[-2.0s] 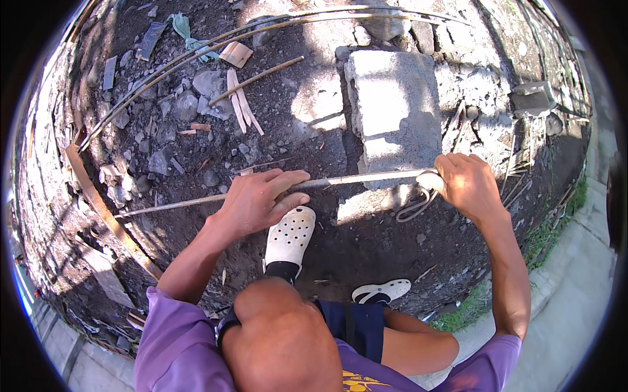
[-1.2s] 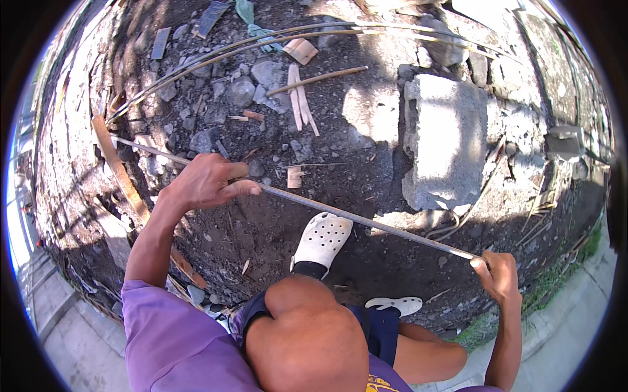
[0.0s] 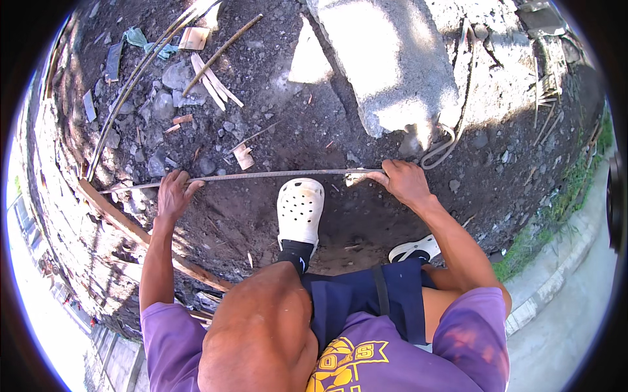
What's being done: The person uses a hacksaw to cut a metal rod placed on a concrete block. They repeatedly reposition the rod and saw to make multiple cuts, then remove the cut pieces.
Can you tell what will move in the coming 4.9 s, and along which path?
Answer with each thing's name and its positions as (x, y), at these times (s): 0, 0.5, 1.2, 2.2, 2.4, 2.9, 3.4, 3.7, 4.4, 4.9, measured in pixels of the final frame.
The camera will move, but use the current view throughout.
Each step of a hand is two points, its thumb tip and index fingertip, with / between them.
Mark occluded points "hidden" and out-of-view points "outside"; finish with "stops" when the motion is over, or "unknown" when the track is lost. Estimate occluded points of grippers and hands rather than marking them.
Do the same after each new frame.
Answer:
long metal rebar rod: (245, 175) (252, 180) (252, 185) (244, 179) (253, 180) (248, 188) (223, 197) (216, 206) (208, 187) (214, 179)
short metal rebar piece: hidden hidden hidden hidden hidden hidden hidden hidden (412, 189) (549, 118)
left hand: (201, 184)/(184, 183) (202, 184)/(185, 186) (207, 190)/(197, 185) (193, 189)/(175, 192) (183, 189)/(172, 183) (181, 194)/(171, 191) (175, 215)/(159, 220) (168, 220)/(145, 232) (189, 189)/(170, 194) (185, 181)/(167, 187)
right hand: (371, 176)/(391, 173) (370, 188)/(386, 187) (371, 214)/(388, 224) (383, 201)/(408, 220) (383, 206)/(406, 226) (380, 217)/(392, 241) (376, 216)/(384, 234) (349, 242)/(350, 263) (427, 200)/(439, 207) (575, 148)/(567, 158)

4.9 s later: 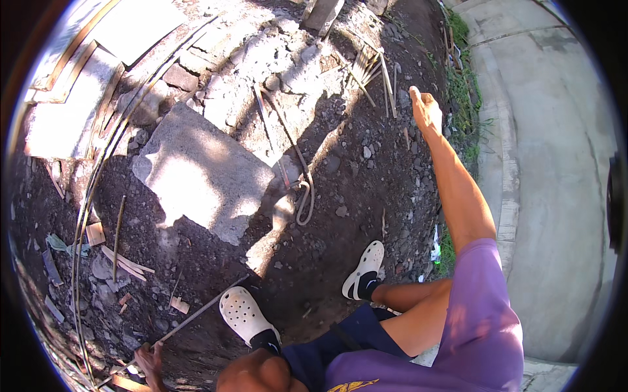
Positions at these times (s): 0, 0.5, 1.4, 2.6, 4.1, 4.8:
long metal rebar rod: (177, 329) (178, 327) (159, 260) (154, 255) (157, 251) (152, 271)
left hand: (158, 342)/(148, 353) (147, 353)/(139, 362) (154, 277)/(149, 293) (195, 179)/(194, 167) (197, 184)/(202, 160) (182, 236)/(180, 227)
right hand: (411, 88)/(414, 102) (333, 174)/(338, 174) (311, 205)/(312, 200) (297, 189)/(294, 185) (222, 150)/(208, 141) (230, 147)/(207, 145)

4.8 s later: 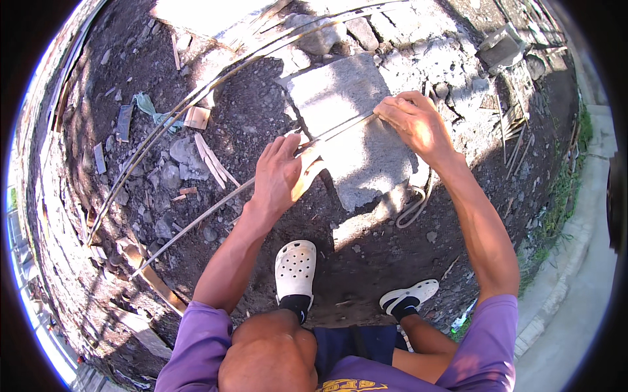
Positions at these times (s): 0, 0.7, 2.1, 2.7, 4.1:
long metal rebar rod: (247, 183) (246, 186) (269, 163) (249, 180) (236, 195)
left hand: (299, 170)/(302, 162) (298, 152)/(299, 148) (321, 137)/(314, 134) (331, 123)/(328, 123) (371, 130)/(369, 121)
right hand: (394, 123)/(378, 108) (386, 114)/(374, 104) (398, 87)/(388, 93) (395, 87)/(387, 99) (421, 197)/(421, 202)

